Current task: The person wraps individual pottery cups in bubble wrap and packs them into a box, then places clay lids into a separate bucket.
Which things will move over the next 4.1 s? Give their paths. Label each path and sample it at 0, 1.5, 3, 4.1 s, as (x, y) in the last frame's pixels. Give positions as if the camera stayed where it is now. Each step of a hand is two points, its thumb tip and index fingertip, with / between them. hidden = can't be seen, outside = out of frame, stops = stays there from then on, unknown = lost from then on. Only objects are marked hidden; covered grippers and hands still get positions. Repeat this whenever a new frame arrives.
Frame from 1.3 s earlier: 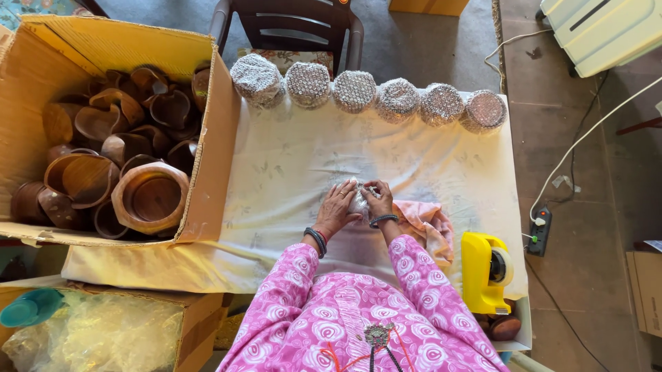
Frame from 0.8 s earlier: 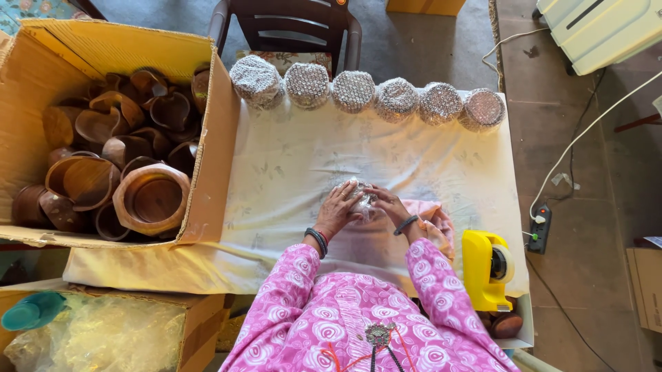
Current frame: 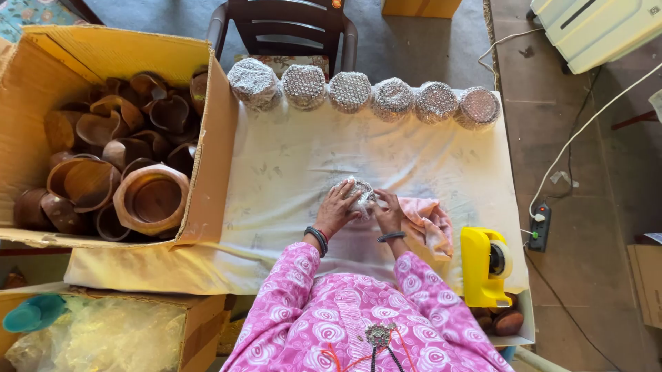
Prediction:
right hand: (369, 204)/(372, 190) (359, 198)/(360, 185) (504, 284)/(507, 285) (491, 305)/(506, 312)

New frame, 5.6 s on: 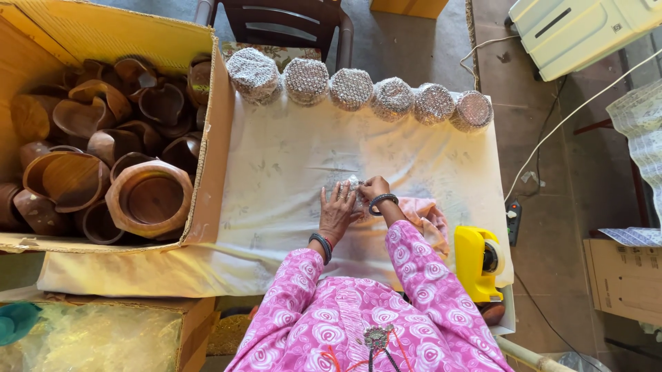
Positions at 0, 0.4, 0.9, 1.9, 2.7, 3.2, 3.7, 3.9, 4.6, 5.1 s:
right hand: (357, 186)/(361, 192) (359, 188)/(362, 193) (361, 192)/(374, 189) (479, 284)/(480, 286) (488, 282)/(489, 282) (487, 301)/(484, 303) (454, 304)/(455, 308) (420, 253)/(418, 257) (364, 194)/(370, 199) (366, 205)/(383, 203)

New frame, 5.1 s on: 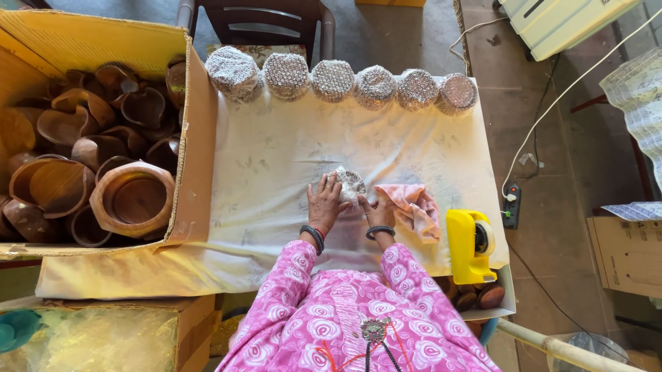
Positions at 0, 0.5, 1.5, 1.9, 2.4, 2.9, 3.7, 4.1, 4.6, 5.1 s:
bubble-wrapped wooden bowl: (348, 187) (351, 189) (348, 189) (344, 187) (331, 192) (350, 204) (379, 151) (368, 73) (354, 56) (353, 57)
left hand: (350, 205)/(340, 184) (352, 205)/(342, 184) (325, 181)/(324, 179) (308, 176)/(319, 179) (284, 173)/(317, 162) (308, 171)/(341, 165) (325, 209)/(309, 191) (334, 212)/(317, 192) stops
right hand: (356, 197)/(375, 194) (387, 243)/(389, 250) (360, 198)/(364, 189) (356, 202)/(362, 183) (361, 210)/(361, 201) (359, 215)/(350, 215) (386, 163)/(384, 166) (375, 89)/(375, 94) (363, 73)/(365, 78) (365, 75)/(371, 75)

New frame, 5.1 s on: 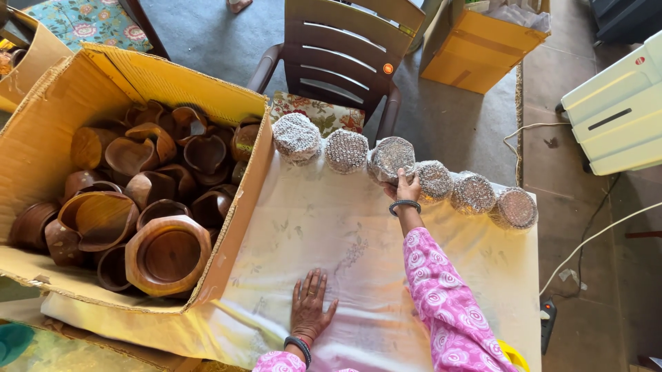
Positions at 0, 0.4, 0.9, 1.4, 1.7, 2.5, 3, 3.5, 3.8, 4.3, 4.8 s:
bubble-wrapped wooden bowl: (394, 157) (394, 161) (394, 177) stops
pink cloth: hidden hidden (420, 310) outside (413, 329) (398, 318) (396, 316) (400, 322) (400, 329) (401, 335) (387, 292)
octagonal wooden bowl: (168, 255) (168, 255) (168, 255) (168, 255) (168, 255) (199, 247) (186, 256) (176, 248) (138, 254) (323, 281) (368, 281)
left hand: (336, 299)/(324, 273) (336, 301)/(324, 275) (331, 302)/(320, 274) (324, 364)/(323, 342) (242, 318)/(239, 305) (180, 251)/(154, 232) (160, 254)/(125, 235) (147, 246)/(120, 233) (103, 261)/(69, 256) (316, 270)/(304, 252) (378, 289)/(378, 267)
right hand: (401, 168)/(407, 167) (404, 177)/(411, 177) (415, 303)/(430, 286) (373, 359)/(368, 351) (411, 304)/(422, 292) (396, 313)/(409, 302) (393, 311)/(406, 301) (397, 316)/(400, 300) (396, 320)/(395, 305) (393, 319)/(393, 308) (374, 276)/(374, 265)

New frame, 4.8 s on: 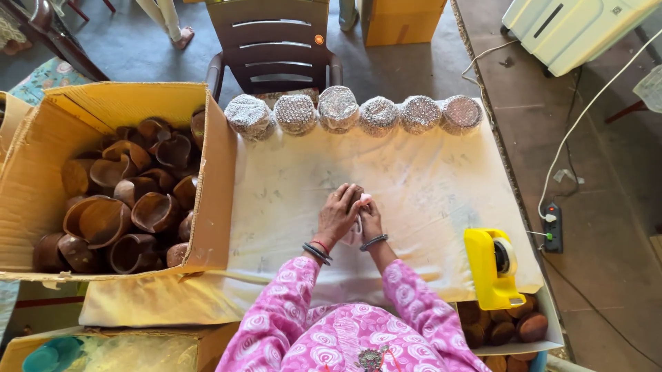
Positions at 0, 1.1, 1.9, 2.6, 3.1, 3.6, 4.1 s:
pink cloth: (364, 202) (343, 245) (344, 193) (355, 206) (347, 182) (360, 175) (342, 185)
octagonal wooden bowl: (350, 203) (345, 203) (346, 213) (347, 221) (350, 197) (357, 196) (344, 203)
left hand: (357, 203)/(352, 185) (354, 207)/(349, 188) (351, 223)/(339, 202) (346, 235)/(336, 213) (365, 200)/(357, 189) (360, 213)/(347, 191) (357, 212)/(351, 197)
right hand: (360, 204)/(358, 196) (342, 223)/(337, 218) (354, 189)/(353, 193) (358, 199)/(350, 202) (361, 179)/(360, 173) (370, 171)/(365, 174) (352, 193)/(352, 185)

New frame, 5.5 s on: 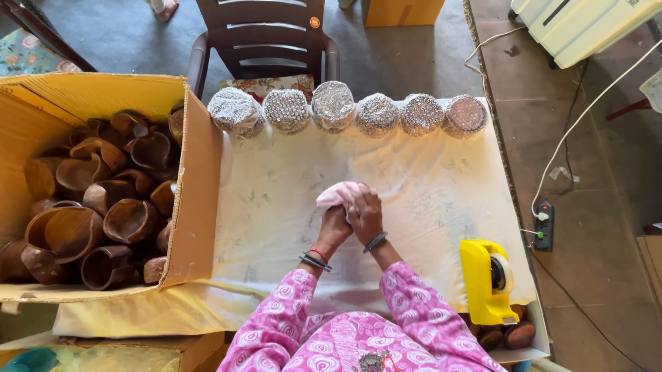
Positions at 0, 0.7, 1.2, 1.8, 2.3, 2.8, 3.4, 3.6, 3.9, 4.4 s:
pink cloth: (339, 195) (336, 205) (356, 186) (332, 193) (351, 189) (367, 173) (340, 193) (349, 182) (353, 209) (352, 208)
octagonal wooden bowl: (342, 211) (357, 203) (354, 210) (338, 213) (347, 221) (357, 200) (347, 211) (351, 207) (340, 196) (347, 191)
left hand: (359, 212)/(355, 198) (356, 219)/(353, 207) (357, 226)/(345, 200) (355, 219)/(344, 202) (351, 243)/(334, 213) (367, 225)/(353, 192) (365, 214)/(357, 198) (365, 220)/(351, 191) (349, 209)/(332, 187) (353, 196)/(343, 174)
right hand: (352, 199)/(352, 189) (349, 216)/(349, 198) (366, 185)/(356, 188) (341, 198)/(342, 185) (364, 193)/(352, 193) (378, 174)/(376, 168) (352, 200)/(353, 184) (364, 182)/(360, 179) (360, 198)/(362, 197) (351, 202)/(346, 195)

